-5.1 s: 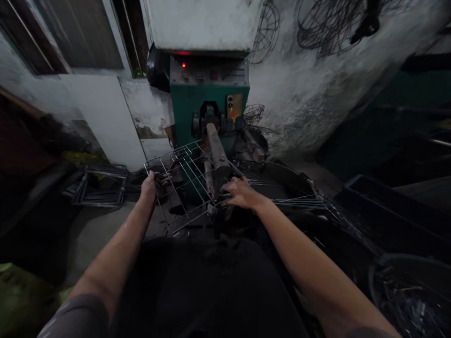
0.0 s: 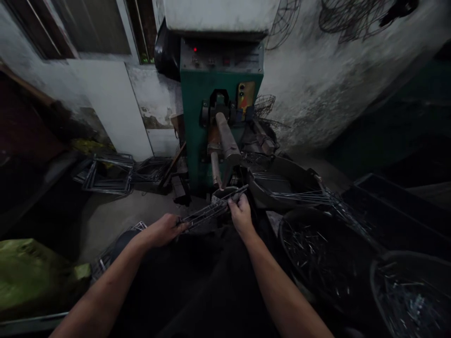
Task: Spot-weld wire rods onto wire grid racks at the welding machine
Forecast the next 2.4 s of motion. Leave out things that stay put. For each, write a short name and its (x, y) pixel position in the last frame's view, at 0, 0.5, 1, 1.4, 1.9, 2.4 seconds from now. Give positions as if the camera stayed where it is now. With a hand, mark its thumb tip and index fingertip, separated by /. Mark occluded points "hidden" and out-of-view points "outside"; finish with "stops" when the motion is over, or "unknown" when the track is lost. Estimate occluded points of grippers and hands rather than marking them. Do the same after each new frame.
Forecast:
small bent wire piece: (231, 197) (225, 191) (224, 192) hidden hidden hidden
left hand: (189, 223)/(180, 232) (185, 220)/(175, 230) (186, 219)/(177, 232) (195, 216)/(188, 226) (198, 218)/(190, 228) unknown
right hand: (230, 199)/(234, 201) (223, 193)/(227, 194) (222, 192)/(225, 193) (229, 203)/(230, 206) (232, 191)/(230, 197) (231, 198)/(233, 204)

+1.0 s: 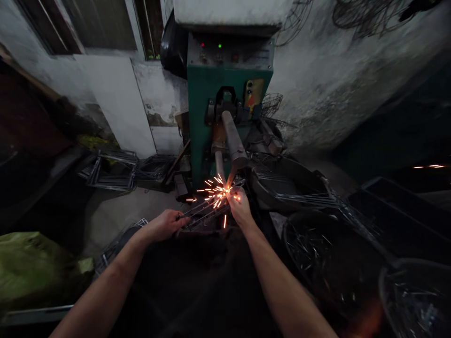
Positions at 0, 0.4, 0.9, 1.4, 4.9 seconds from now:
wire grid rack: (208, 207) (216, 201) (219, 202) (221, 207) (222, 211)
left hand: (190, 220)/(181, 232) (199, 217)/(192, 226) (202, 219)/(194, 228) unknown
right hand: (227, 193)/(230, 194) (234, 204)/(234, 207) (237, 193)/(235, 198) (236, 199)/(237, 205) unknown

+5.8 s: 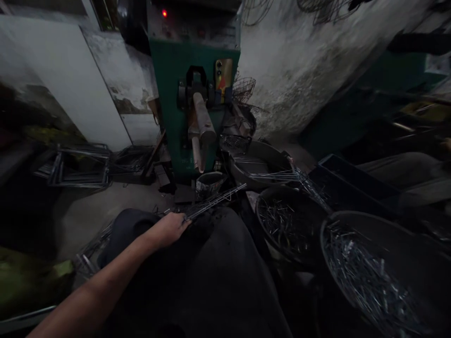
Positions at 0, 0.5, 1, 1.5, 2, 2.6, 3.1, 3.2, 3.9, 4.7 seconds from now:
wire grid rack: (214, 202) (216, 201) (208, 192) (213, 186) (216, 187) (215, 185) (213, 179) (213, 178) (212, 166) (210, 167)
small bent wire piece: hidden hidden (250, 237) (199, 206) (198, 206) (203, 200) (202, 192) (202, 191) (202, 178) hidden
left hand: (190, 220)/(186, 228) (193, 220)/(190, 225) (189, 210)/(183, 220) (195, 206)/(193, 214) (197, 209)/(194, 217) (197, 208)/(192, 215) (195, 198)/(192, 208) (196, 196)/(192, 207) (197, 185)/(193, 196) (199, 181)/(196, 192)

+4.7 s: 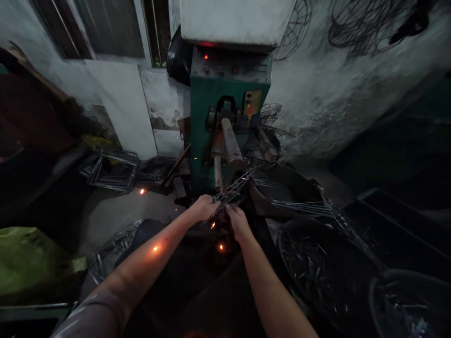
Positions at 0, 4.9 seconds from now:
wire grid rack: (233, 190) (220, 265)
left hand: (220, 202)/(215, 213) (265, 311)/(260, 296)
right hand: (225, 204)/(223, 207) (330, 283)/(324, 273)

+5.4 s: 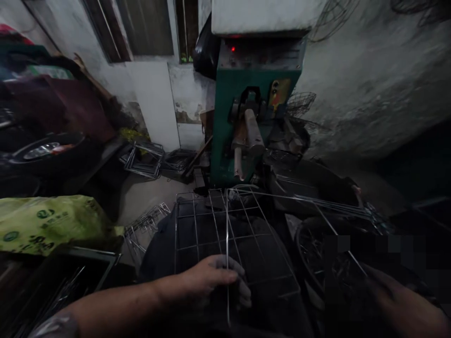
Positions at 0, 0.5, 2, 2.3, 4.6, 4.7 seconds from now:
left hand: (237, 274)/(239, 271) (180, 225)/(185, 223) (184, 213)/(182, 212) (185, 214)/(184, 213) (204, 198)/(208, 197) (203, 199)/(207, 199)

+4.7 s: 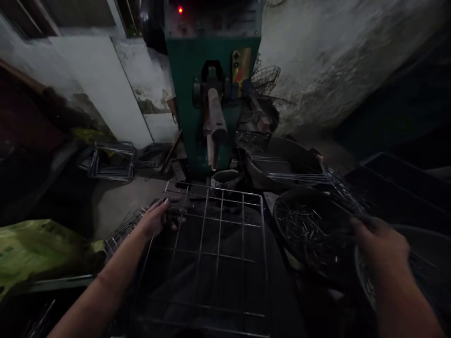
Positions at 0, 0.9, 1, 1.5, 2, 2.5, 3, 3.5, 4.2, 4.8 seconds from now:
wire grid rack: (209, 252) (195, 249) (195, 249) (194, 251) (193, 250) (191, 244) (195, 241) (199, 230) stops
straight wire rod: (342, 207) (196, 217) (197, 216) (194, 217) (191, 217) (184, 210) (189, 210) (191, 201) stops
left hand: (172, 200)/(179, 198) (167, 202)/(174, 201) (167, 202)/(174, 201) (163, 205)/(170, 203) (157, 205)/(166, 204) (151, 203)/(160, 202) (154, 202)/(162, 203) (160, 193)/(167, 195) stops
right hand: (343, 215)/(335, 217) (226, 203)/(227, 199) (226, 204)/(227, 200) (222, 203)/(224, 201) (219, 204)/(218, 208) (213, 195)/(213, 198) (216, 192)/(214, 196) (216, 184)/(216, 188) stops

